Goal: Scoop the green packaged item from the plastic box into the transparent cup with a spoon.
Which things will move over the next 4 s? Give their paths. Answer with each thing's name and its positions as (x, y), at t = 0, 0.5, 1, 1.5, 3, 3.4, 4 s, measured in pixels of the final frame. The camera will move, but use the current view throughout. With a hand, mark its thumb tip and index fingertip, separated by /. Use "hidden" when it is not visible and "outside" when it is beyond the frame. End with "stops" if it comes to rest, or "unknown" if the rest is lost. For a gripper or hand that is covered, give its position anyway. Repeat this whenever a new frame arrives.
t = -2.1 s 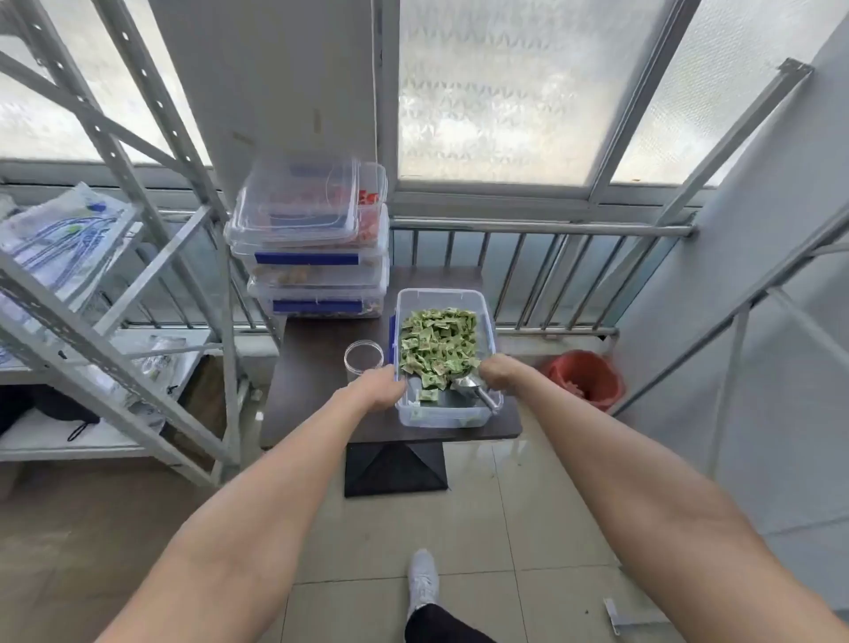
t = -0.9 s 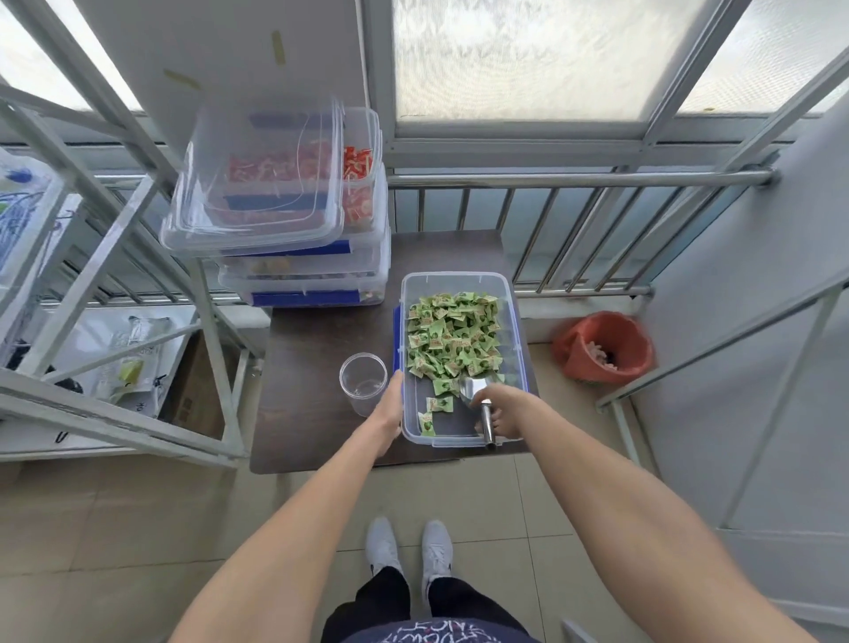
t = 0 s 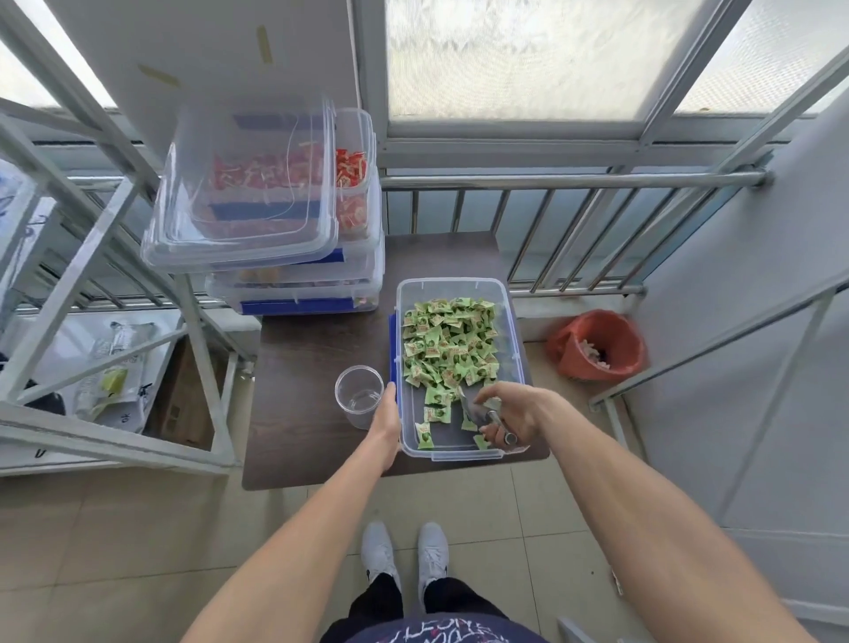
metal scoop: (482, 415) (471, 370) (461, 361) (492, 406) (428, 348) (447, 353) (403, 382)
green wrapped packets: (450, 343) (450, 343) (450, 343) (450, 343) (421, 335) (435, 335) (391, 366)
left hand: (394, 378)/(397, 392) (389, 396)/(391, 403) (385, 397)/(389, 402) (384, 404)/(390, 405) (375, 417)/(387, 412) (353, 430)/(367, 433) (311, 385)/(324, 379)
right hand: (472, 410)/(485, 426) (461, 384)/(473, 387) (450, 380)/(461, 388) (493, 418)/(516, 415) (415, 363)/(423, 384) (442, 378)/(461, 384) (430, 410)/(447, 405)

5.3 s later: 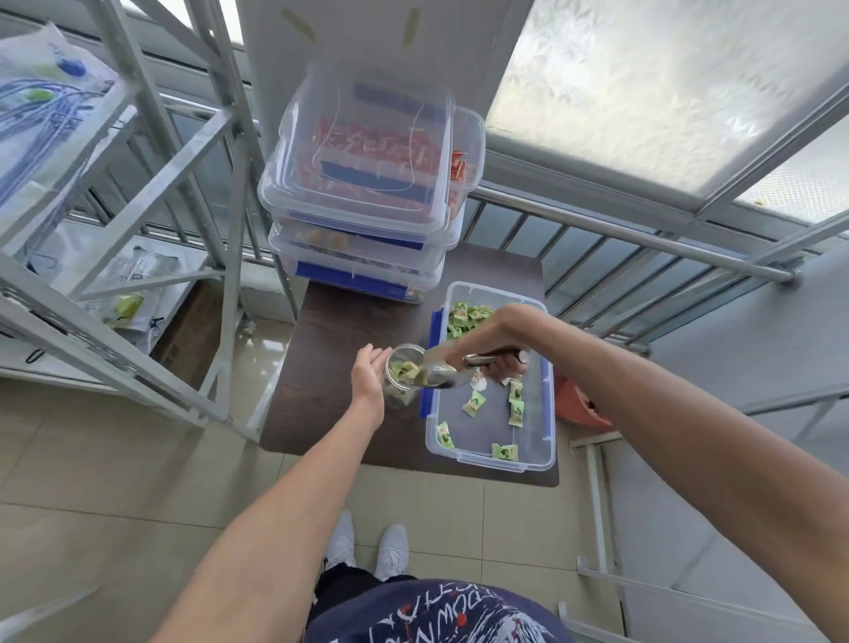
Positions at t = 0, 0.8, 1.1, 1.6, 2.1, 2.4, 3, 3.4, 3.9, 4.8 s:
metal scoop: (443, 371) (516, 413) (525, 435) (484, 368) (472, 344) (481, 345) (499, 354) (473, 368) (454, 368) (510, 384)
green wrapped packets: (405, 375) (405, 375) (405, 375) (405, 375) (464, 337) (470, 330) (479, 340) (445, 359) (422, 366) (404, 373)
left hand: (372, 350)/(383, 352) (417, 396)/(423, 401) (422, 390)/(423, 395) (407, 402)/(416, 410) (405, 408)/(414, 412) (406, 408)/(415, 412) (371, 400)/(384, 403) (370, 365)/(374, 361) (371, 357)/(372, 356) (402, 395)/(414, 408)
right hand: (457, 381)/(485, 361) (529, 440)/(545, 423) (538, 450)/(542, 431) (478, 390)/(487, 387) (459, 360)/(466, 382) (470, 371)/(489, 390) (498, 388)/(523, 401) (486, 401)/(513, 408) (462, 392)/(498, 398) (517, 414)/(542, 406)

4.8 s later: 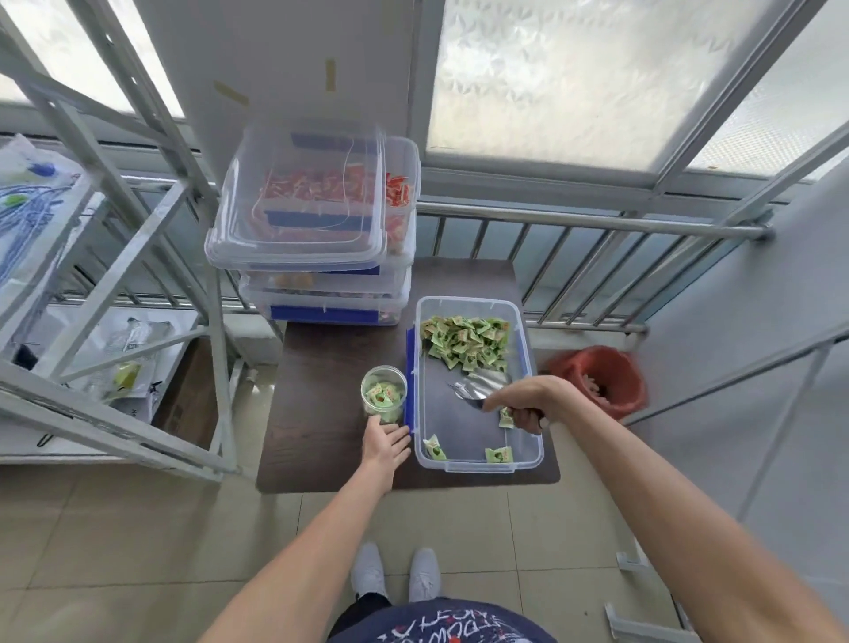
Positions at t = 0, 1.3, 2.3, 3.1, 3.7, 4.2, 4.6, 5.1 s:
metal scoop: (480, 388) (507, 402) (493, 364) (485, 366) (425, 384) (409, 391) (441, 371) (492, 426)
green wrapped packets: (383, 396) (383, 396) (383, 396) (463, 357) (402, 383) (380, 394) stops
left hand: (382, 417)/(399, 428) (399, 414)/(414, 427) (399, 425)/(412, 436) (351, 428)/(368, 436) (347, 384)/(357, 384) (347, 381)/(356, 382) (355, 411)/(363, 419) (396, 423)/(406, 437)
right hand: (492, 416)/(513, 404) (495, 423)/(507, 422) (476, 375)/(485, 397) (477, 389)/(503, 408) (434, 418)/(466, 409) (426, 412)/(451, 386) (455, 402)/(485, 388) (487, 449)/(509, 435)

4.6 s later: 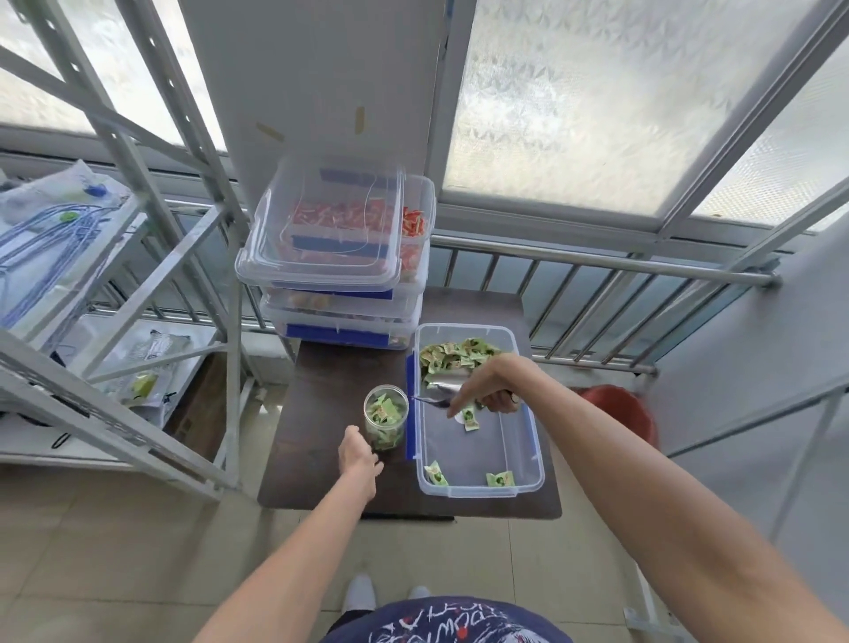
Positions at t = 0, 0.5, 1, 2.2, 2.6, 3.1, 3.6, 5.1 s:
metal scoop: (444, 391) (492, 451) (474, 402) (471, 372) (452, 383) (423, 407) (409, 397) (497, 387)
green wrapped packets: (385, 414) (385, 414) (385, 414) (460, 355) (429, 366) (395, 405) (380, 411) (380, 411)
left hand: (360, 428)/(366, 437) (398, 442)/(407, 458) (396, 448)/(413, 467) (369, 444)/(387, 459) (340, 411)/(345, 417) (348, 397)/(356, 400) (349, 399)/(359, 402) (393, 436)/(403, 459)
right hand: (457, 422)/(485, 409) (487, 474)/(508, 461) (457, 422)/(475, 427) (463, 399)/(479, 415) (454, 412)/(476, 418) (427, 431)/(465, 434) (417, 416)/(443, 397) (492, 379)/(491, 411)

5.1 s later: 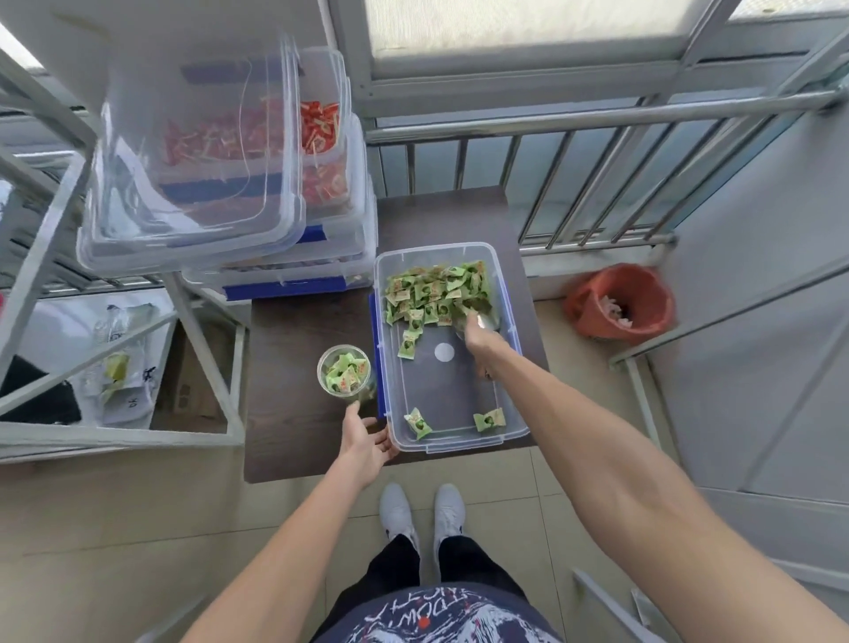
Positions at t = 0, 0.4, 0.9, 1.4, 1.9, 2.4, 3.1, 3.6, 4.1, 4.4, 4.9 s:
metal scoop: (479, 317) (478, 307) (471, 306) (470, 318) (442, 329) (383, 368) (362, 361) (356, 368) (346, 367) (347, 357) (344, 373)
green wrapped packets: (346, 374) (346, 374) (468, 288) (464, 301) (426, 317) (366, 370) (336, 369) (344, 380) stops
left hand: (364, 401)/(382, 418) (377, 396)/(398, 414) (375, 429)/(381, 421) (366, 432)/(376, 426) (301, 397)/(313, 388) (296, 375)/(309, 365) (296, 376)/(311, 365) (293, 376)/(306, 368) (289, 381)/(303, 372) (290, 381)/(307, 371) (295, 374)/(310, 366)
right hand: (471, 311)/(477, 344) (464, 298)/(459, 343) (452, 302)/(453, 342) (451, 325)/(462, 366) (428, 345)/(457, 383) (362, 408)/(420, 410) (341, 419)/(363, 367) (367, 433)/(377, 388) (372, 408)/(370, 385) (372, 387)/(370, 366) (380, 402)/(376, 384)

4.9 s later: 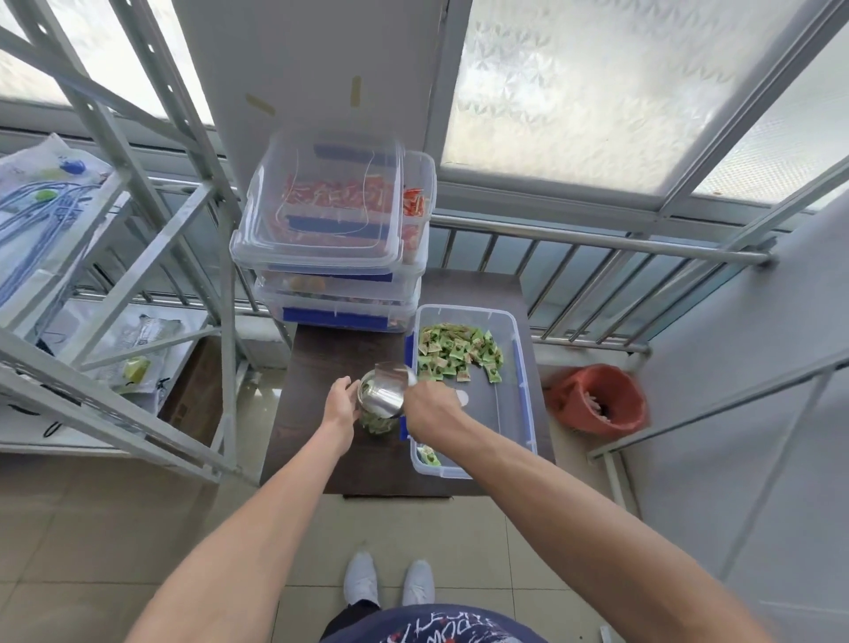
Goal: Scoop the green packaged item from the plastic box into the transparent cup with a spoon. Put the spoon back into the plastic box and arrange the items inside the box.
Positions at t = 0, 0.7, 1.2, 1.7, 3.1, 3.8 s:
metal scoop: (383, 392) (494, 417) (494, 413) (484, 412) stops
left hand: (348, 382)/(356, 381) (377, 429)/(378, 436) (381, 442)/(378, 449) (395, 430)/(384, 434) outside outside/(333, 558)
right hand: (426, 411)/(421, 398) (485, 416)/(489, 436) (497, 427)/(500, 441) (519, 434)/(523, 438) outside (501, 639)/(523, 590)

